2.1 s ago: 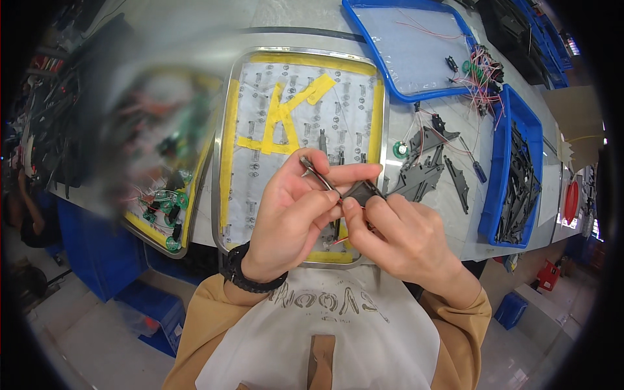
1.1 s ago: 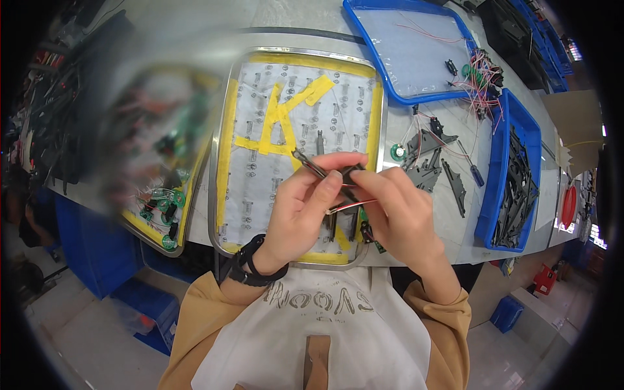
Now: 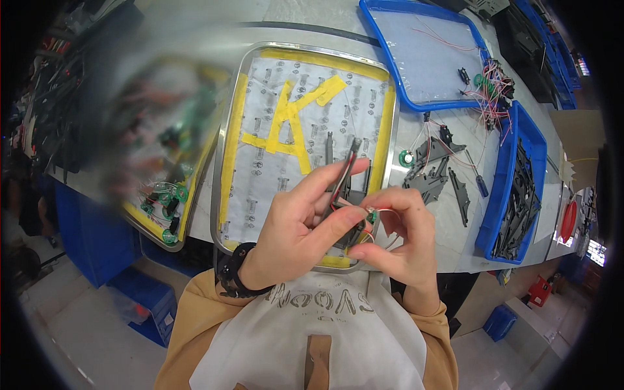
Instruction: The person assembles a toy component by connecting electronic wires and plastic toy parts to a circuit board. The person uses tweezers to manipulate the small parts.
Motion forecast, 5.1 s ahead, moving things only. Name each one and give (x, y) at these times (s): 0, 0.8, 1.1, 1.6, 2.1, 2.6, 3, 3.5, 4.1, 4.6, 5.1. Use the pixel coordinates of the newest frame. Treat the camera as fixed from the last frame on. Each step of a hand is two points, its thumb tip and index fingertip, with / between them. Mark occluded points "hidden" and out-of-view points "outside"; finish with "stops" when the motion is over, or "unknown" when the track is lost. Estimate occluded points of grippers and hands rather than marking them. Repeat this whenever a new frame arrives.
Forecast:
gray T-shaped plastic toy part: (345, 193) (355, 210) (359, 210) (316, 164) (351, 212) (344, 216) (342, 221) (345, 219) (341, 194) (346, 202) (333, 183)
green circuit board with red and white wires: (371, 218) (364, 253) (368, 252) (354, 236) (351, 228) (346, 228) (351, 239) (346, 227) (346, 233) (346, 237) hidden
left hand: (353, 212)/(355, 163) (347, 223)/(350, 202) (359, 234)/(360, 203) (326, 176)/(321, 130) (347, 228)/(353, 170) (341, 243)/(359, 189) (335, 253)/(363, 196) (331, 245)/(362, 193) (328, 194)/(352, 176) (334, 188)/(354, 174) (316, 169)/(346, 166)
right hand: (354, 239)/(375, 208) (359, 215)/(362, 187) (370, 210)/(372, 191) (428, 209)/(391, 198) (370, 231)/(373, 219) (360, 224)/(367, 219) (364, 243)/(369, 225) (353, 223)/(365, 217) (337, 200)/(350, 195) (330, 203)/(334, 195) (332, 185)/(337, 181)

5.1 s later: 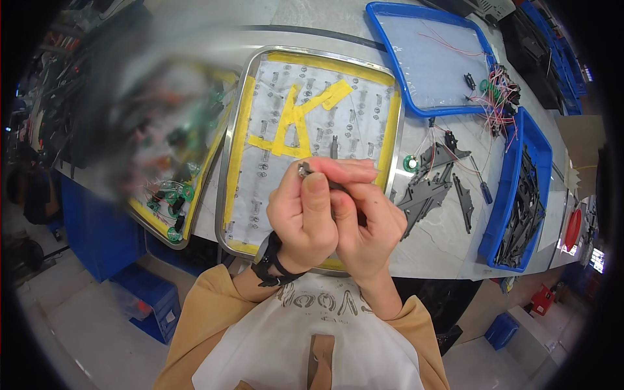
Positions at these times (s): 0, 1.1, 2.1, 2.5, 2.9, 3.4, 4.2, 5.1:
gray T-shaped plastic toy part: (336, 186) (340, 193) (344, 187) (335, 204) (314, 158) (331, 157) (344, 157) (305, 174)
green circuit board with red and white wires: hidden (350, 234) (352, 228) (360, 231) (340, 196) (337, 185) (353, 177) (299, 201)
left hand: (319, 172)/(349, 170) (347, 186)/(357, 156) (335, 181)/(353, 171) (352, 199)/(354, 188) (278, 165)/(280, 126) (330, 158)/(342, 136) (343, 164)/(354, 148) (268, 193)/(308, 145)
right hand: (336, 189)/(341, 185) (352, 198)/(351, 188) (353, 194)/(361, 198) (352, 198)/(360, 198) (341, 202)/(341, 195) (339, 197)/(346, 193) (356, 188)/(358, 184) (452, 170)/(449, 154)

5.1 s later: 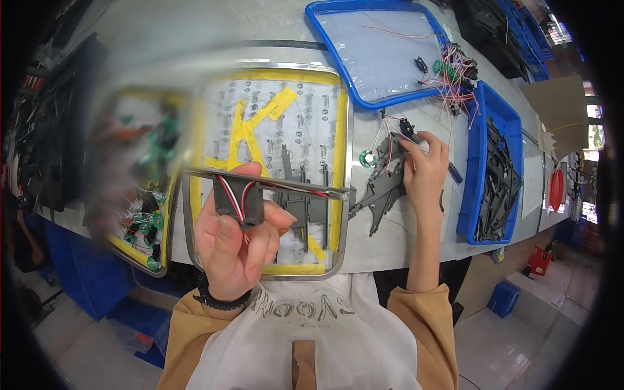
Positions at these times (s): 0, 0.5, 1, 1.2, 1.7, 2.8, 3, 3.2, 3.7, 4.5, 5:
gray T-shaped plastic toy part: (244, 193) (296, 209) (293, 207) (291, 206) (293, 196) (315, 217) (325, 226) (320, 211) (278, 186) (118, 205) (88, 177)
green circuit board with red and white wires: (242, 219) (295, 230) (257, 208) (258, 202) (256, 203) (262, 199) (262, 199) (262, 199) (260, 221) (186, 237) (147, 209)
gray wing-shaped plastic cover: (395, 151) (464, 152) (328, 222) (329, 222) (328, 213) (328, 215) (337, 227) (330, 212) (288, 179) (151, 187) (92, 168)
left hand: (209, 218)/(246, 164) (287, 238)/(299, 209) (338, 273)/(308, 243) (345, 268)/(316, 238) (341, 258)/(310, 242) (325, 240)/(310, 238) (327, 247)/(301, 247) (319, 233)/(304, 232) (288, 199)/(290, 200) (96, 227)/(94, 210) (74, 208)/(84, 196)
right hand: (414, 157)/(408, 142) (475, 154)/(471, 148) (339, 242)/(324, 196) (335, 231)/(327, 191) (332, 227)/(327, 189) (329, 226)/(338, 211) (330, 216)/(326, 197) (324, 201)/(321, 179) (325, 213)/(321, 201) outside unknown

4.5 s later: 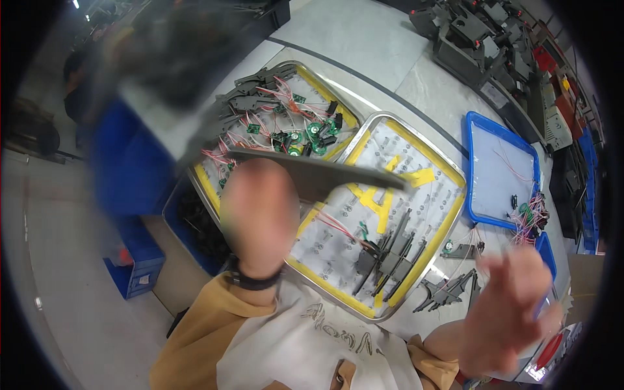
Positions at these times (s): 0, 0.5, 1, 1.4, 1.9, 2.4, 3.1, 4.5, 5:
gray T-shaped plastic toy part: (302, 174) (215, 111) hidden hidden hidden hidden hidden hidden hidden
green circuit board with red and white wires: (359, 239) (251, 178) hidden hidden hidden hidden hidden hidden hidden
gray wing-shaped plastic cover: (317, 176) (220, 107) hidden hidden hidden hidden hidden hidden hidden
gray T-shaped plastic toy part: (370, 263) (370, 263) (374, 261) (369, 263) (389, 260) (415, 226) (420, 266) (466, 226) (493, 186)
green circuit board with red and white wires: (479, 247) (479, 247) (479, 247) (479, 247) (477, 237) (465, 248) (439, 283) (450, 244) (482, 208)
left hand: (262, 172)/(266, 156) (185, 124)/(197, 122) (360, 269)/(366, 243) (357, 272)/(356, 257) (375, 271)/(387, 250) (414, 247)/(418, 227) (422, 277)/(424, 274) (471, 229)/(466, 233) (496, 188)/(495, 192)

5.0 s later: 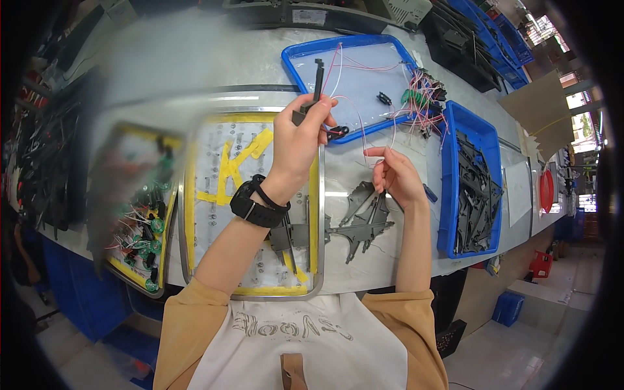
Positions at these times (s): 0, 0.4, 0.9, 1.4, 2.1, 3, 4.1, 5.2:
gray T-shaped plastic toy part: (312, 105) (339, 108) (356, 102) (363, 100) (365, 103) (311, 164) (382, 170) (357, 130)
green circuit board with red and white wires: (334, 131) (360, 154) (381, 116) (389, 116) (389, 118) (326, 171) (318, 163) (309, 160)
left hand: (331, 103)/(338, 107) (358, 105)/(364, 114) (372, 87)/(377, 96) (378, 90)/(383, 95) (375, 92)/(383, 99) (330, 163)/(324, 149) (400, 176)/(396, 168) (373, 135)/(366, 131)
right hand: (387, 147)/(364, 152) (367, 155)/(355, 145) (368, 172)/(370, 156) (392, 170)/(394, 159) (393, 176)/(396, 170) (411, 180)/(416, 172) (406, 180)/(415, 177) (429, 184)/(433, 181)

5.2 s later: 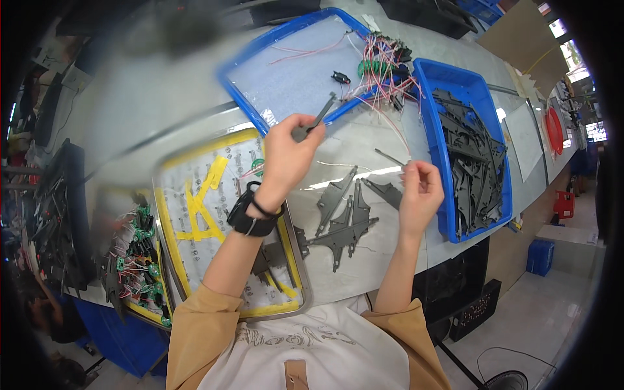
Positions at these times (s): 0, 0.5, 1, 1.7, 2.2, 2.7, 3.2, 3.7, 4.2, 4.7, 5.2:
gray T-shaped plastic toy part: (305, 131) (147, 249) (245, 219) (227, 282) (227, 288) (237, 286) (252, 297) (208, 274) (238, 284) (234, 294) (234, 291)
green circuit board with red and white wires: (257, 174) (257, 174) (267, 234) (239, 256) (234, 263) (249, 270) (254, 291) (221, 307) (251, 300) (254, 295) (249, 298)
left hand: (324, 131)/(317, 128) (162, 248)/(158, 234) (258, 218)/(254, 202) (234, 271)/(223, 260) (233, 275)/(223, 266) (257, 289)/(249, 274) (271, 302)/(264, 288) (178, 253)/(210, 245) (243, 289)/(233, 246) (254, 294)/(225, 251) (255, 299)/(228, 250)
right hand: (409, 167)/(415, 162) (328, 190)/(326, 157) (279, 202)/(275, 195) (260, 250)/(246, 231) (246, 264)/(238, 246) (254, 261)/(243, 249) (319, 211)/(300, 211) (233, 298)/(218, 292) (245, 262)/(235, 259) (257, 253)/(248, 249) (256, 254)/(237, 244)

